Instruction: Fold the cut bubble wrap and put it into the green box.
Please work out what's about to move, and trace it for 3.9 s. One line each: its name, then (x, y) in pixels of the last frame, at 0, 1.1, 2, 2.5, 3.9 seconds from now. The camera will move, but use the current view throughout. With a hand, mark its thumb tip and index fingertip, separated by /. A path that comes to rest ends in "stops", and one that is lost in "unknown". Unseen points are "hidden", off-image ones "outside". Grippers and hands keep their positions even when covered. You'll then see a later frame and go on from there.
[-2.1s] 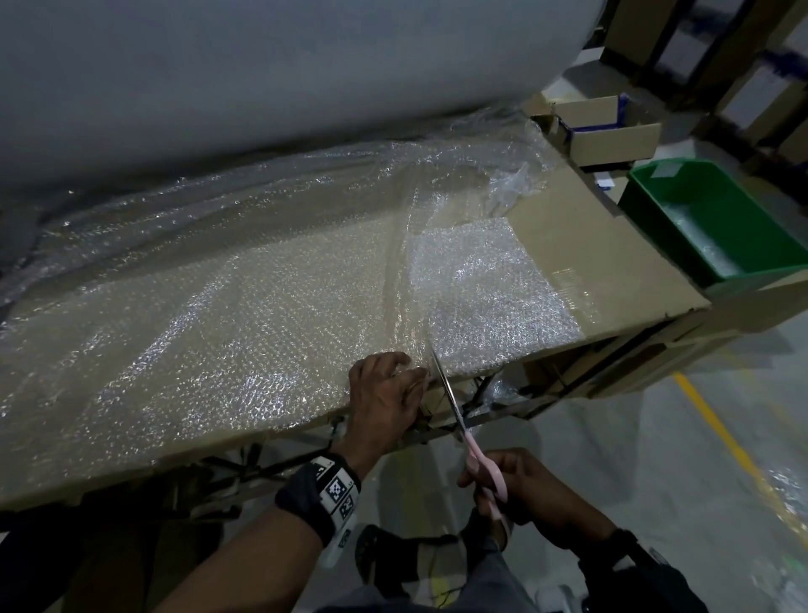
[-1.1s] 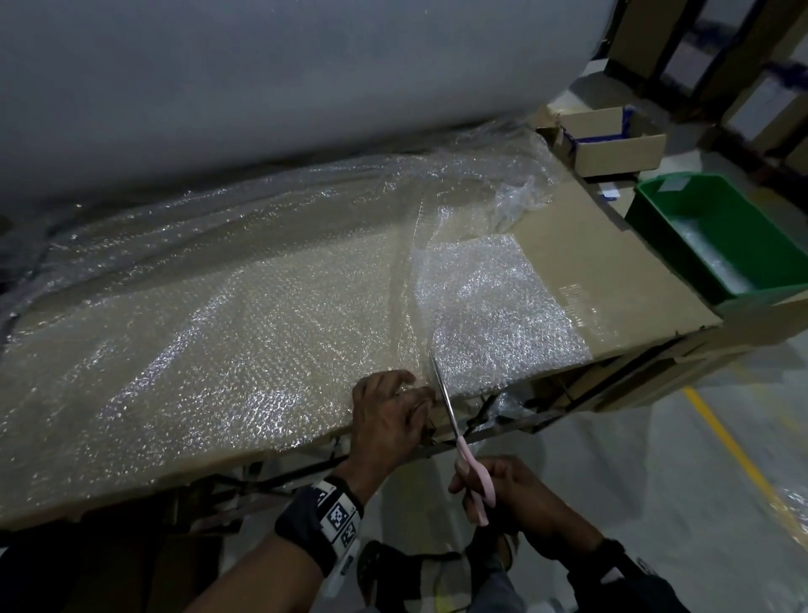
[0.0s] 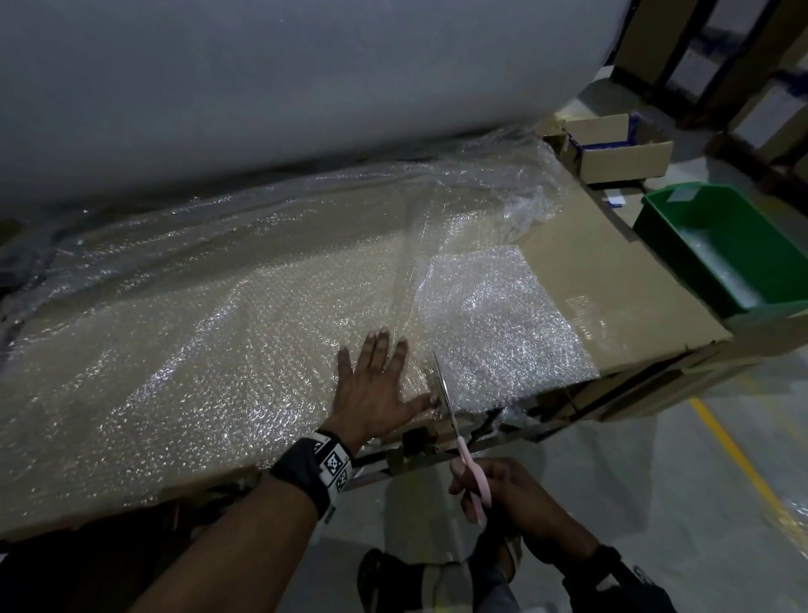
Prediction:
pink-handled scissors: (462, 445) (454, 423) (449, 413) (449, 403) (452, 404)
large bubble wrap sheet: (259, 331) (258, 331) (261, 328) (263, 323) (273, 303)
left hand: (435, 395)/(402, 339) (435, 395)/(402, 338) (435, 396)/(402, 338) (424, 359)/(390, 303) (394, 277)/(367, 262)
right hand: (448, 461)/(458, 498) (446, 437)/(450, 478) (436, 425)/(438, 462) (439, 412)/(450, 454) (444, 426)/(453, 461)

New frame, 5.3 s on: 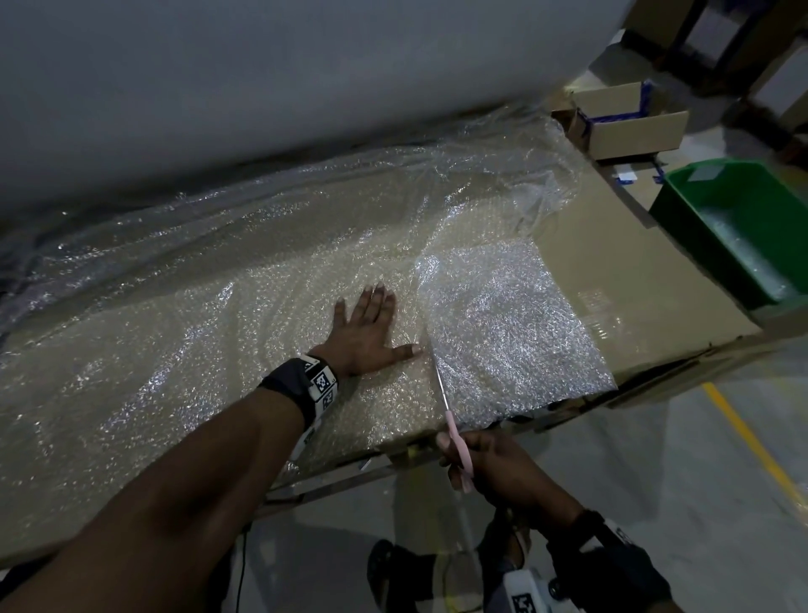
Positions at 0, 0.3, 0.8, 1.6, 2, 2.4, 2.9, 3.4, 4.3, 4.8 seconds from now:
pink-handled scissors: (449, 417) (449, 410) (448, 411) (443, 405) (441, 400) (440, 395) (437, 385) (435, 383) (433, 379) (429, 376)
left hand: (418, 348)/(390, 294) (419, 348)/(390, 295) (420, 348)/(391, 294) (427, 375)/(398, 306) stops
right hand: (438, 431)/(443, 472) (441, 429)/(439, 458) (436, 428)/(450, 472) (432, 418)/(435, 451) (428, 406)/(428, 447) (432, 400)/(432, 441) (430, 399)/(437, 446) (426, 393)/(436, 439) (421, 386)/(428, 432) (419, 388)/(431, 426)

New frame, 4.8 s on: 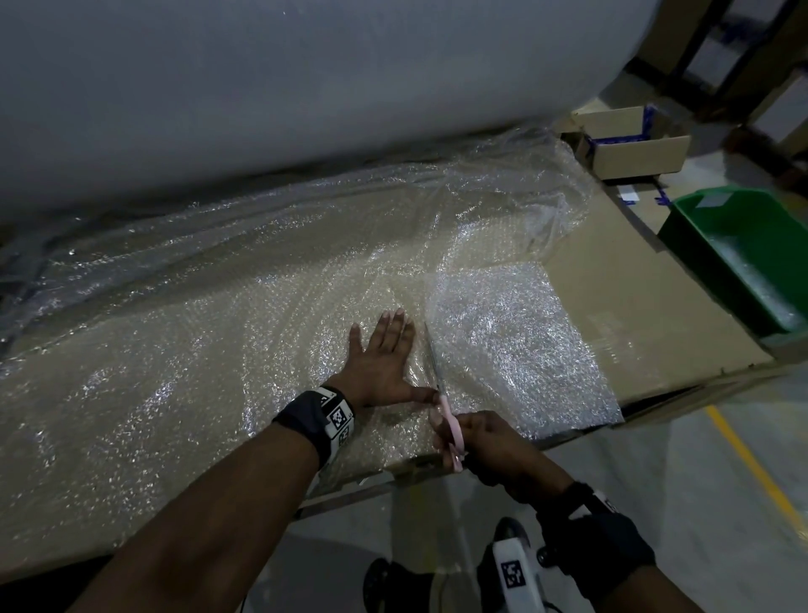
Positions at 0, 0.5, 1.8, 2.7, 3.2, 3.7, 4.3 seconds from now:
pink-handled scissors: (443, 398) (441, 390) (439, 374) (436, 365) (436, 359) (437, 351) (435, 341)
right hand: (433, 410)/(444, 449) (430, 396)/(432, 440) (424, 382)/(430, 422) (428, 375)/(429, 408) (426, 367)/(429, 402) (423, 352)/(428, 391) (422, 344)/(426, 381)

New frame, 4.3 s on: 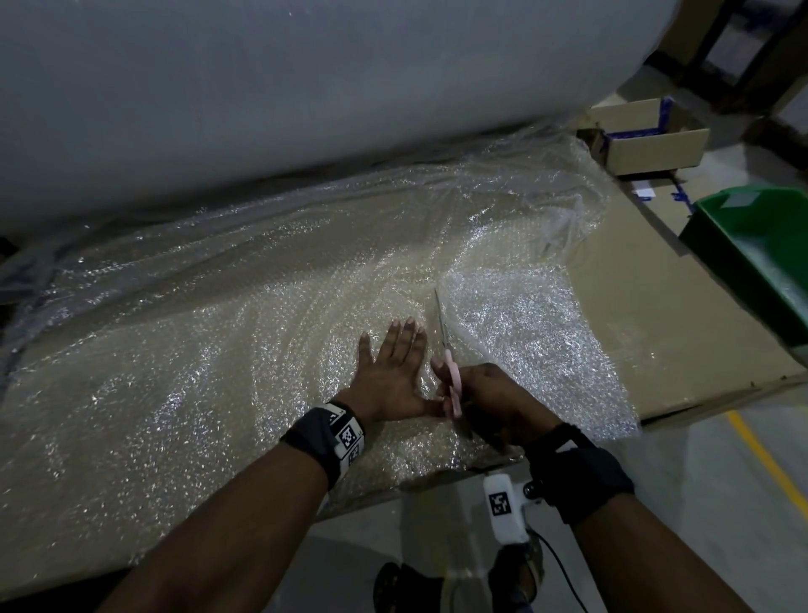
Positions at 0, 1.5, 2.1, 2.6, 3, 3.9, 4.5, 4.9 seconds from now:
pink-handled scissors: (448, 354) (441, 331) (440, 329) (479, 366) (613, 291) (570, 249) (561, 246) (566, 249)
left hand: (452, 405)/(422, 331) (454, 408)/(426, 329) (454, 408)/(425, 329) (453, 408)/(421, 330) (549, 336)/(501, 298) (570, 314)/(504, 307) (569, 320)/(507, 316) (569, 320)/(507, 318)
right hand: (435, 357)/(438, 395) (429, 341)/(433, 368) (431, 334)/(430, 363) (483, 366)/(472, 416) (623, 300)/(594, 331) (598, 253)/(604, 266) (573, 241)/(580, 262) (583, 243)/(587, 263)

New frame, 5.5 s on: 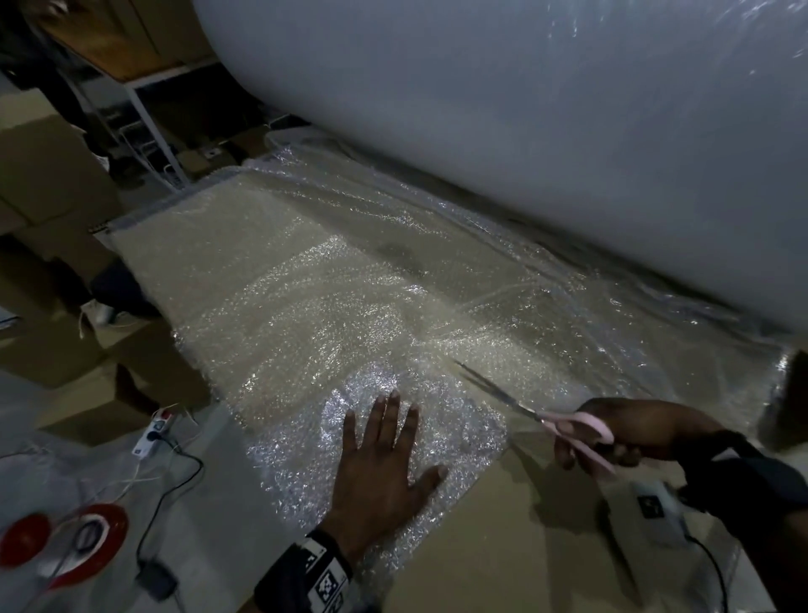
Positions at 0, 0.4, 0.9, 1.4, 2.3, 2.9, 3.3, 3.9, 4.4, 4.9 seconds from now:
pink-handled scissors: (540, 417) (519, 395) (532, 392) (543, 372) (467, 356) (500, 382) (558, 475) (604, 559) (591, 552) (590, 544)
left hand: (441, 469)/(411, 409) (441, 467)/(411, 408) (442, 468)/(411, 407) (441, 468)/(411, 408) (441, 469)/(411, 409) (442, 468)/(412, 407) (437, 443)/(411, 393) (338, 399)/(341, 382) (266, 575)/(340, 499) (297, 529)/(352, 509)
right hand: (554, 423)/(562, 460) (526, 395)/(535, 435) (541, 397)/(546, 429) (555, 378)/(556, 413) (471, 366)/(480, 391) (501, 391)/(511, 421) (548, 518)/(593, 542) (563, 592)/(576, 612) (580, 578)/(589, 610) (560, 574)/(574, 578)

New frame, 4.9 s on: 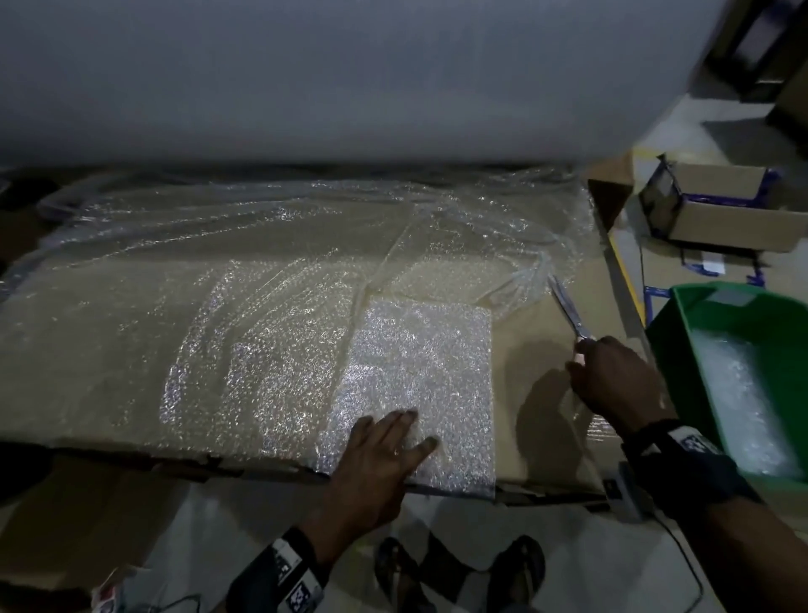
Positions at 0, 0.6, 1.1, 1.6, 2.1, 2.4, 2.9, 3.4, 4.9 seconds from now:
pink-handled scissors: (581, 334) (595, 343) stops
cut bubble wrap piece: (417, 392) (468, 395) (516, 371) (526, 359) (531, 368) (543, 362) (570, 339) (577, 349) (535, 342)
left hand: (400, 492)/(430, 441) (509, 494)/(502, 447) (473, 400)/(459, 357) (465, 288)/(458, 273) (438, 262)/(446, 272) (426, 256)/(425, 250) (556, 231)/(557, 216) (493, 235)/(503, 227) (491, 250)/(473, 224)
right hand: (576, 366)/(583, 362) (540, 413)/(552, 384) (582, 277)/(570, 271) (610, 282)/(588, 277) (682, 301)/(656, 283) (693, 258)/(679, 269) (650, 244)/(662, 245) (753, 222)/(745, 229) (648, 252)/(670, 234)

